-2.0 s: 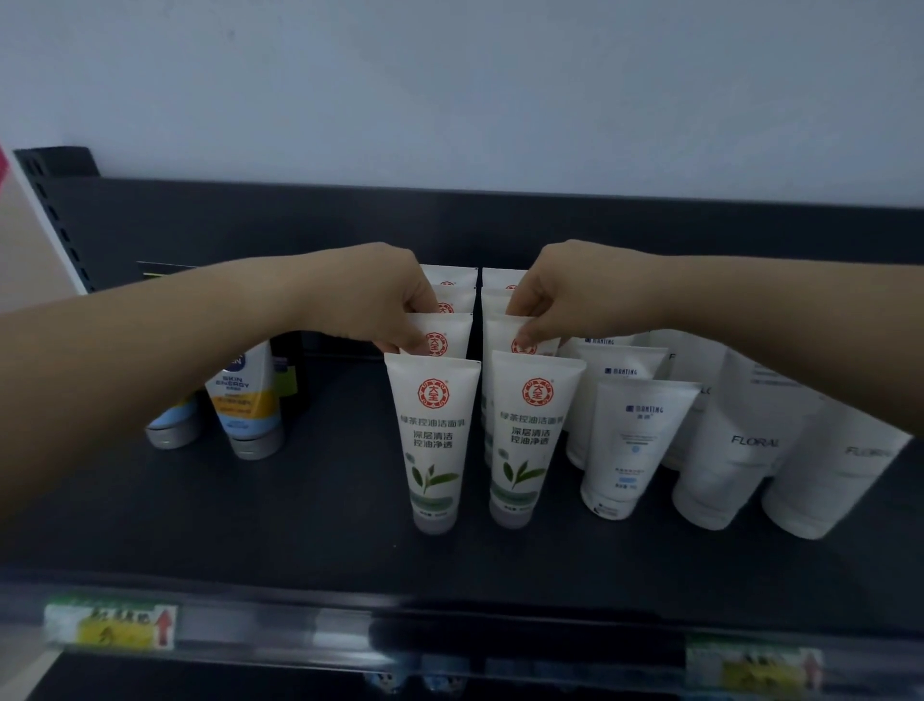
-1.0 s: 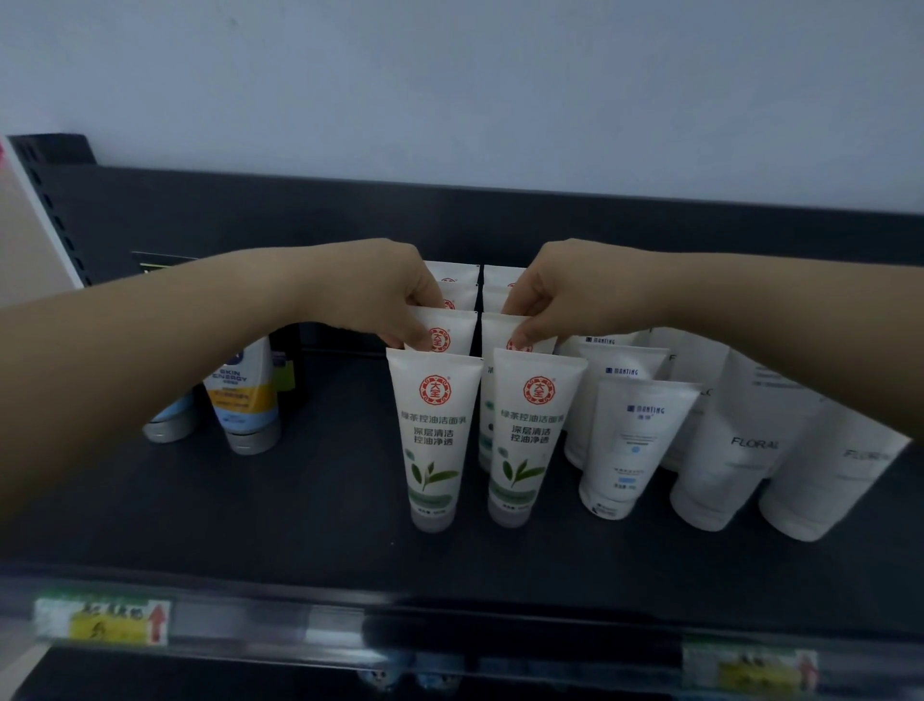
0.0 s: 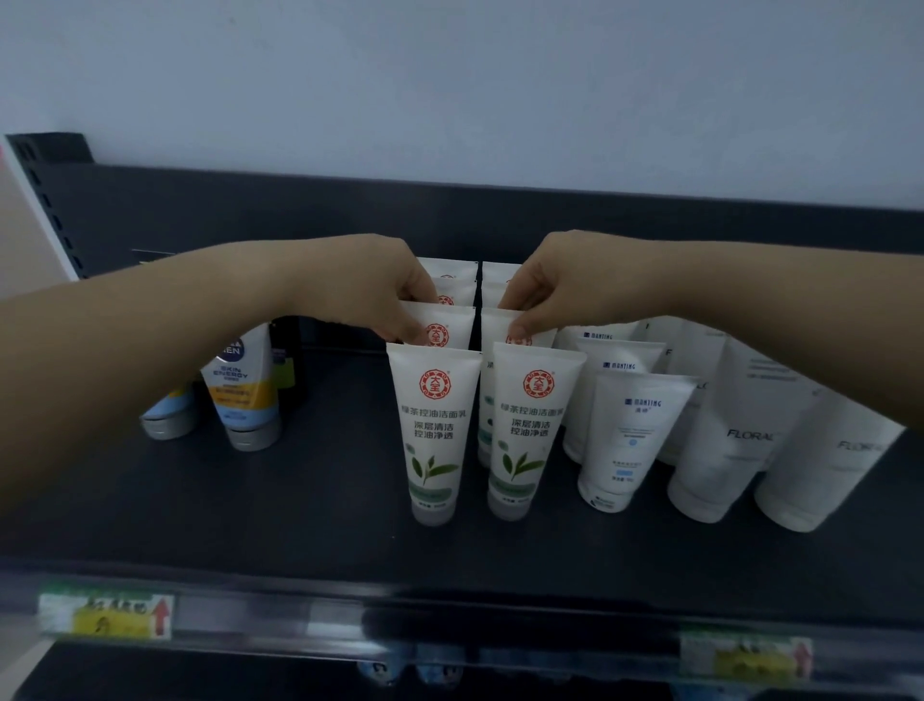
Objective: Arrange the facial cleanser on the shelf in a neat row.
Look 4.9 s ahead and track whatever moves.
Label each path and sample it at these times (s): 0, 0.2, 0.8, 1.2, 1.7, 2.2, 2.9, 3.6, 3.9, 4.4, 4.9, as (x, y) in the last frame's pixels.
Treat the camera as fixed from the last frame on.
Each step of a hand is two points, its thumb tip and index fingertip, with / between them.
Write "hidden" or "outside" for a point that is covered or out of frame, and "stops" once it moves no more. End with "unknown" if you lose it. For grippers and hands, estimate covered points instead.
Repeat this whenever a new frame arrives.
left hand: (433, 340)/(439, 333) (417, 285)/(427, 282) (451, 376)/(462, 369) (438, 367)/(459, 371) (426, 359)/(451, 363) (429, 360)/(451, 363) (431, 366)/(457, 367) (432, 375)/(447, 361) (426, 357)/(445, 328) (356, 419)/(366, 326) (163, 680)/(193, 515)
right hand: (503, 331)/(493, 328) (526, 265)/(521, 278) (513, 373)/(504, 368) (511, 365)/(502, 377) (510, 370)/(499, 376) (507, 368)/(496, 371) (506, 370)/(496, 377) (509, 376)/(499, 378) (527, 357)/(509, 346) (563, 393)/(512, 341) (460, 592)/(404, 521)

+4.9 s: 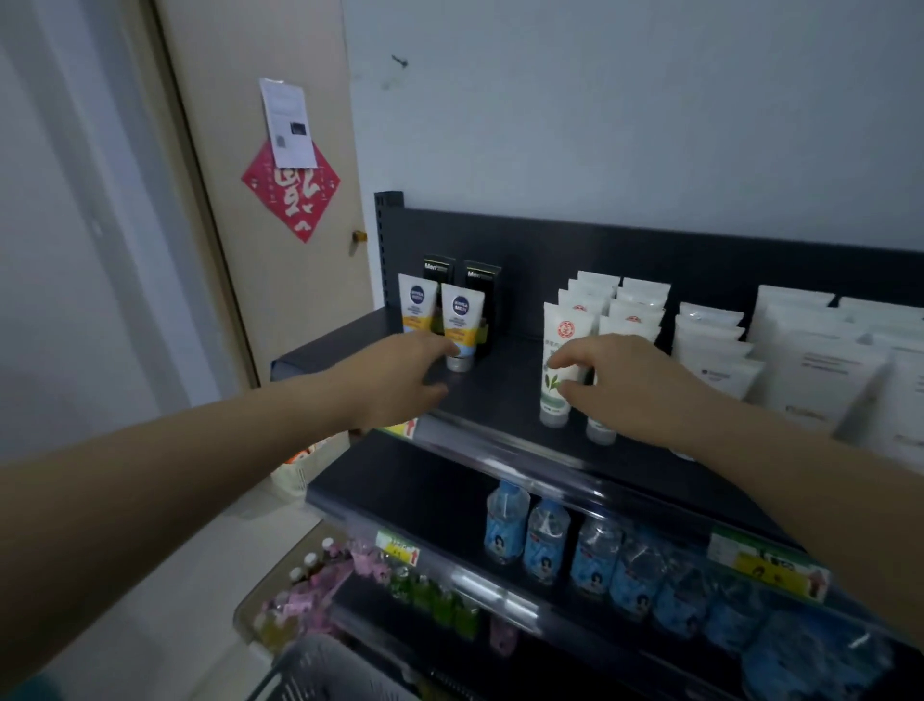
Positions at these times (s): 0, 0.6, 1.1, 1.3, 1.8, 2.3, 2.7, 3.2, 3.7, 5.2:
left hand: (451, 382)/(463, 341) (329, 383)/(350, 340) (278, 365)/(307, 328) (293, 368)/(320, 333) (348, 327)/(372, 305) (390, 296)/(411, 276) (411, 251)/(429, 238) (438, 259)/(452, 249) (438, 252)/(451, 255) (418, 283)/(430, 282)
right hand: (560, 378)/(543, 357) (428, 389)/(427, 363) (373, 386)/(391, 361) (380, 381)/(397, 357) (431, 330)/(431, 318) (457, 288)/(453, 283) (475, 258)/(470, 255) (478, 262)/(483, 254) (483, 261)/(478, 263) (462, 293)/(460, 293)

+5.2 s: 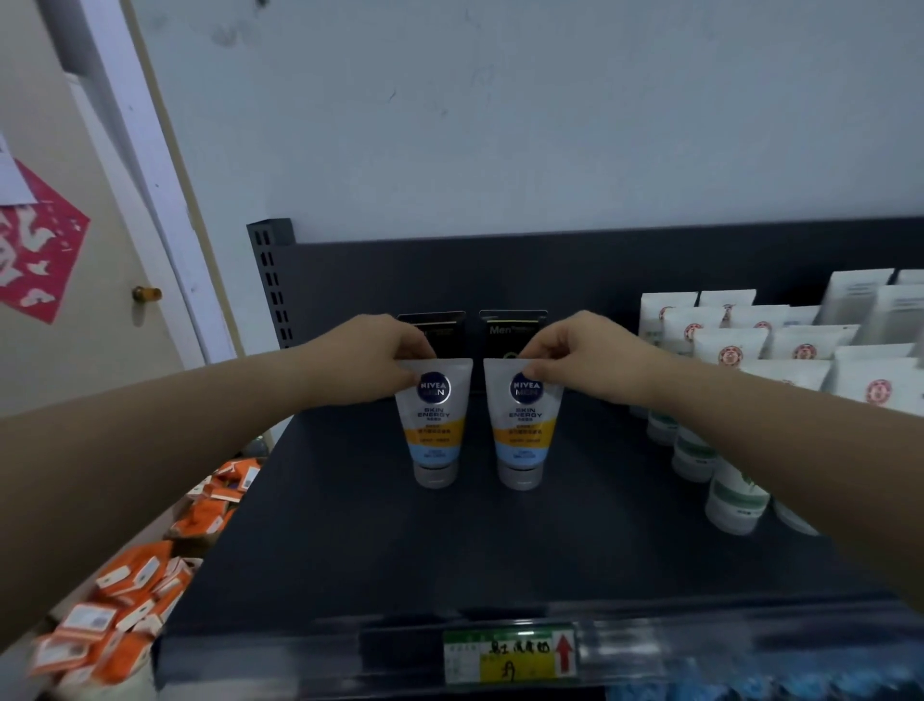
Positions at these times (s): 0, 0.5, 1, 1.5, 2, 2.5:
left hand: (432, 370)/(443, 361) (426, 370)/(441, 373) (425, 371)/(442, 374) (422, 372)/(441, 380) (426, 375)/(445, 380) (421, 376)/(441, 373)

